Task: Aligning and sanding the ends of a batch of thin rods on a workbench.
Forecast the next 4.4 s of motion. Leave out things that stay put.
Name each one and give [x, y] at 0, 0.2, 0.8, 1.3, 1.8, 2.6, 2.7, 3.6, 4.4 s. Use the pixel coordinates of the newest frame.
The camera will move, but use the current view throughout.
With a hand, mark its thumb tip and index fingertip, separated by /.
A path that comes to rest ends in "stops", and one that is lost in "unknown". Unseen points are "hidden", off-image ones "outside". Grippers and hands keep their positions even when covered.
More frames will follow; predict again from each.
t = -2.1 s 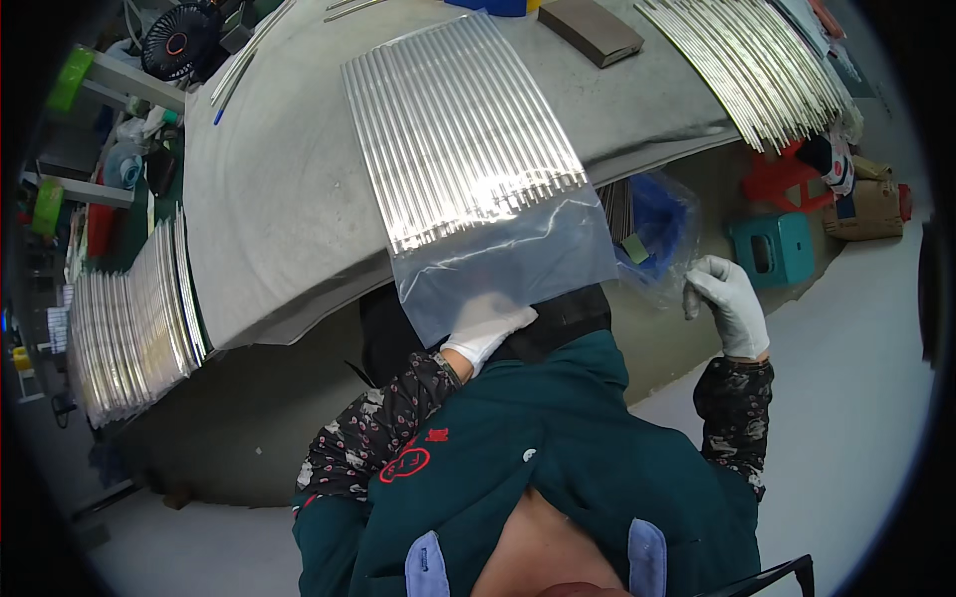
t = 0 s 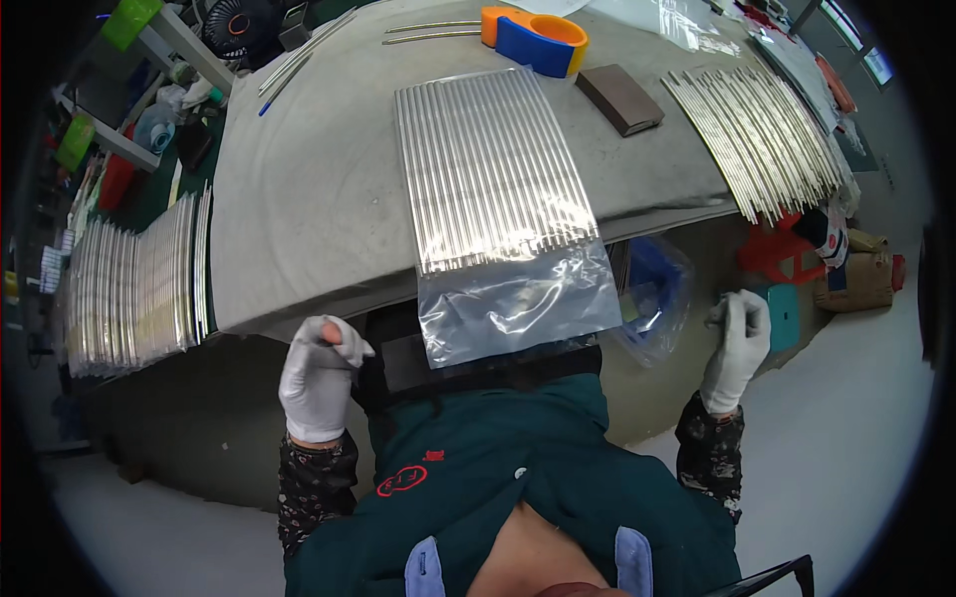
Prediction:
clear plastic bag of metal rods: [497, 201] [497, 201] [499, 210] [500, 216] [496, 221] [497, 223] [495, 223] [522, 216] [542, 227]
left hand: [307, 351]/[334, 348] [453, 396]/[435, 378] [424, 355]/[433, 363] [391, 369]/[366, 365] [386, 285]/[374, 288] [390, 283]/[385, 284] [389, 282]/[384, 283] [442, 292]/[434, 293] [462, 296]/[504, 295]
right hand: [730, 296]/[727, 299] [598, 349]/[615, 318] [612, 319]/[611, 319] [618, 352]/[628, 336] [606, 263]/[610, 275] [577, 266]/[553, 266] [563, 274]/[543, 273] [604, 271]/[586, 260] [624, 268]/[603, 258]

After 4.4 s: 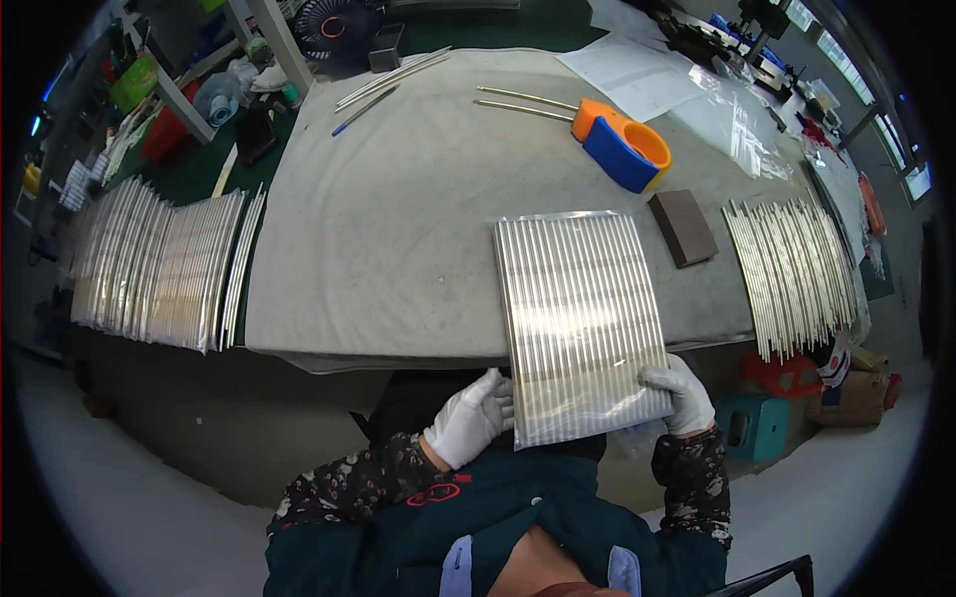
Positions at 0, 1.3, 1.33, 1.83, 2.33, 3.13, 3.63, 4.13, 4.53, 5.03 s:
clear plastic bag of metal rods: [583, 325] [214, 275] [207, 275] [188, 259] [187, 266] [188, 250] stops
orange and blue tape dispenser: [623, 146] [623, 146] [623, 146] [623, 146] [623, 146] [623, 146] [608, 136] [668, 107] stops
brown sanding block: [683, 227] [683, 227] [683, 227] [683, 227] [683, 227] [683, 227] [683, 227] [683, 227] [655, 129] [620, 99]
left hand: [493, 370]/[529, 375] [183, 320]/[202, 296] [174, 320]/[191, 296] [139, 324]/[150, 315] [168, 323]/[160, 315] [239, 218]/[212, 181] [451, 215]/[440, 169] [455, 226]/[454, 182] [453, 228]/[453, 187] [443, 228]/[447, 186]
right hand: [645, 377]/[627, 362] [244, 280]/[243, 282] [237, 280]/[237, 280] [213, 279]/[219, 280] [209, 317]/[214, 309] [655, 380]/[681, 358] [629, 165]/[640, 151] [675, 168]/[695, 137] [654, 184]/[666, 139] [770, 219]/[782, 228]

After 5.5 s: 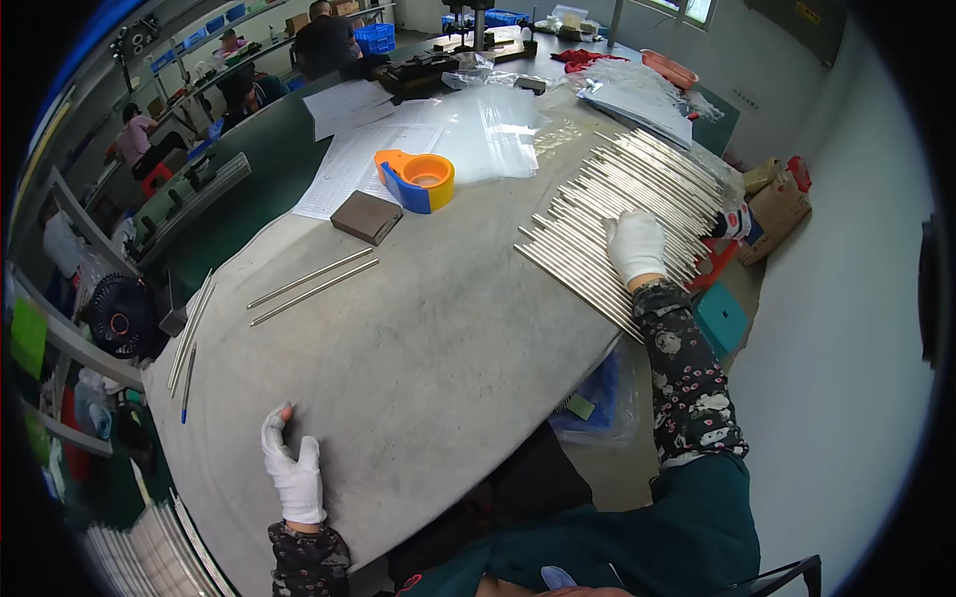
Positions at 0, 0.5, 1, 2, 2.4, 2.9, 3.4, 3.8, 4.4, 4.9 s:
large batch of thin metal rods: [635, 231] [625, 234] [617, 243] [404, 487] [423, 457] [430, 442] [430, 431] [425, 441] [380, 479] [378, 478]
left hand: [304, 446]/[283, 413] [308, 446]/[292, 414] [319, 439]/[304, 411] [398, 488]/[373, 409] [461, 436]/[445, 373] [444, 460]/[439, 400] [482, 416]/[479, 356] [486, 433]/[481, 376] [429, 583]/[378, 532] [455, 557]/[405, 511]
right hand: [605, 220]/[625, 228] [594, 228]/[619, 235] [574, 245]/[613, 242] [390, 413]/[423, 410] [465, 336]/[476, 337] [473, 385]/[460, 323] [515, 342]/[502, 295] [510, 366]/[486, 321] [489, 583]/[429, 532] [449, 553]/[410, 493]

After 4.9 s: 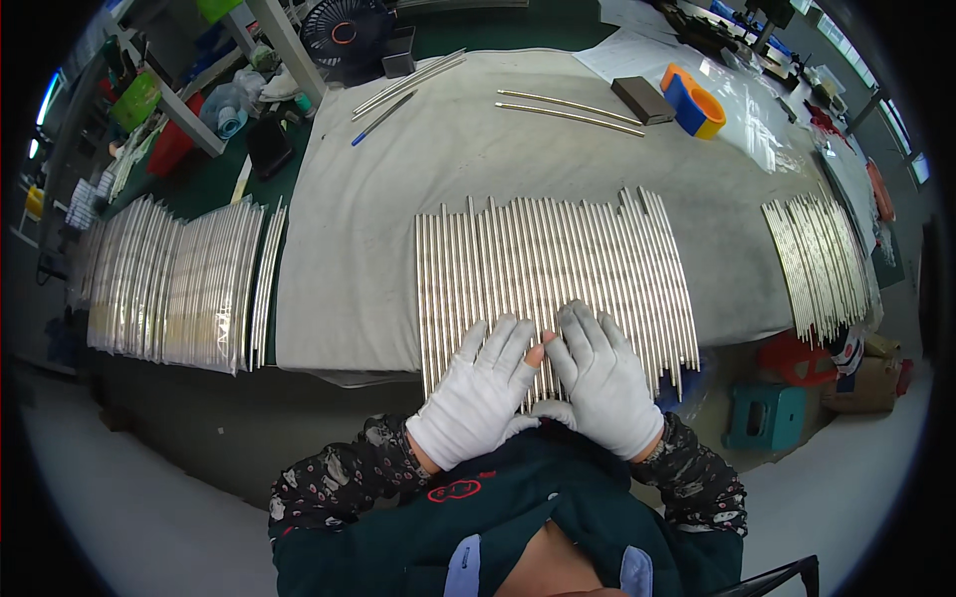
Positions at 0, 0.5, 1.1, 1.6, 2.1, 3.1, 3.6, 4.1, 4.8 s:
large batch of thin metal rods: [550, 298] [550, 294] [551, 294] [551, 295] [553, 293] [559, 298] [549, 302] [553, 302] [584, 304]
single thin metal rod: hidden hidden hidden hidden [542, 293] [575, 115] stops
left hand: [532, 427]/[536, 349] [479, 436]/[508, 363] [493, 431]/[521, 363] [497, 426]/[520, 365] unknown
right hand: [534, 418]/[553, 335] [522, 414]/[532, 338] [541, 406]/[546, 343] [545, 408]/[552, 355] [556, 406]/[558, 355] [662, 141]/[663, 139] [633, 336]/[646, 269] [644, 333]/[653, 271] [675, 389]/[716, 318]

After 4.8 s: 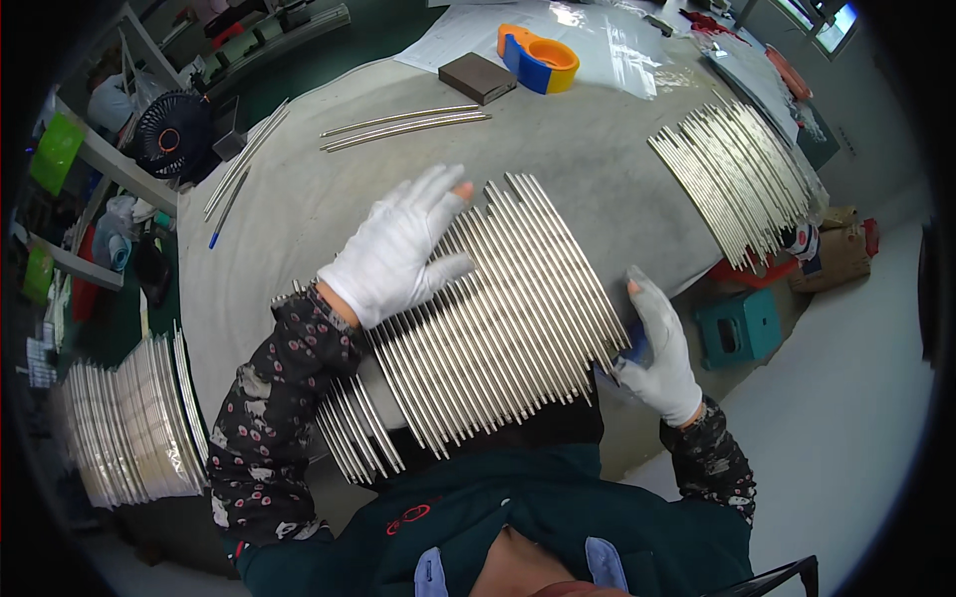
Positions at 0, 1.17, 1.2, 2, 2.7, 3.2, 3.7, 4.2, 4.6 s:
large batch of thin metal rods: [463, 328] [474, 319] [475, 319] stops
left hand: [472, 266]/[463, 182] [552, 218]/[560, 179] [553, 217]/[561, 179] [553, 215]/[561, 178] [527, 254]/[554, 200] [489, 269]/[519, 216] [508, 255]/[536, 206] [411, 301]/[435, 230] [454, 286]/[458, 228]
right hand: [600, 374]/[624, 287] [612, 362]/[609, 364] [607, 365]/[603, 369] [618, 356]/[605, 370] [580, 403]/[581, 406] [555, 405]/[557, 405] [565, 388]/[562, 393] [523, 457]/[518, 451] [486, 478]/[477, 469]

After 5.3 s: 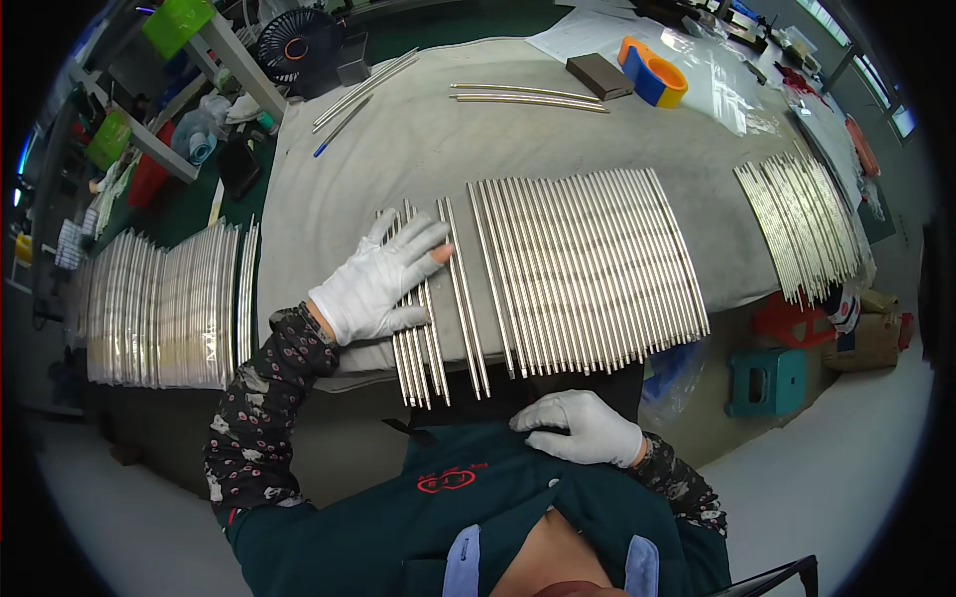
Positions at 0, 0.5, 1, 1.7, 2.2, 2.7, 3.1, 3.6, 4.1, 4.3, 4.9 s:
large batch of thin metal rods: [553, 281] [561, 275] [565, 275] [522, 272] [492, 295] [493, 292] [507, 288] [504, 287] [565, 272] [554, 279] [552, 278]
small bunch of thin metal rods: hidden hidden hidden hidden hidden [759, 215] [747, 222] [689, 263] [710, 248] [687, 250] [705, 269]
left hand: [425, 317]/[450, 245] [490, 195]/[503, 154] [495, 232]/[510, 183] [405, 332]/[412, 254] [435, 360]/[446, 289] [396, 357]/[395, 281] [392, 351]/[394, 279] [384, 346]/[388, 279] [536, 324]/[575, 250] [611, 330]/[663, 278] [650, 197]/[656, 173]
right hand: [530, 443]/[518, 426] [484, 457]/[452, 433] [554, 438]/[523, 409] [465, 391]/[443, 308] [626, 312]/[621, 237] [624, 252]/[633, 181] [717, 239]/[746, 225] [743, 243]/[771, 237] [730, 239]/[738, 246] [693, 243]/[698, 244] [730, 360]/[735, 328]

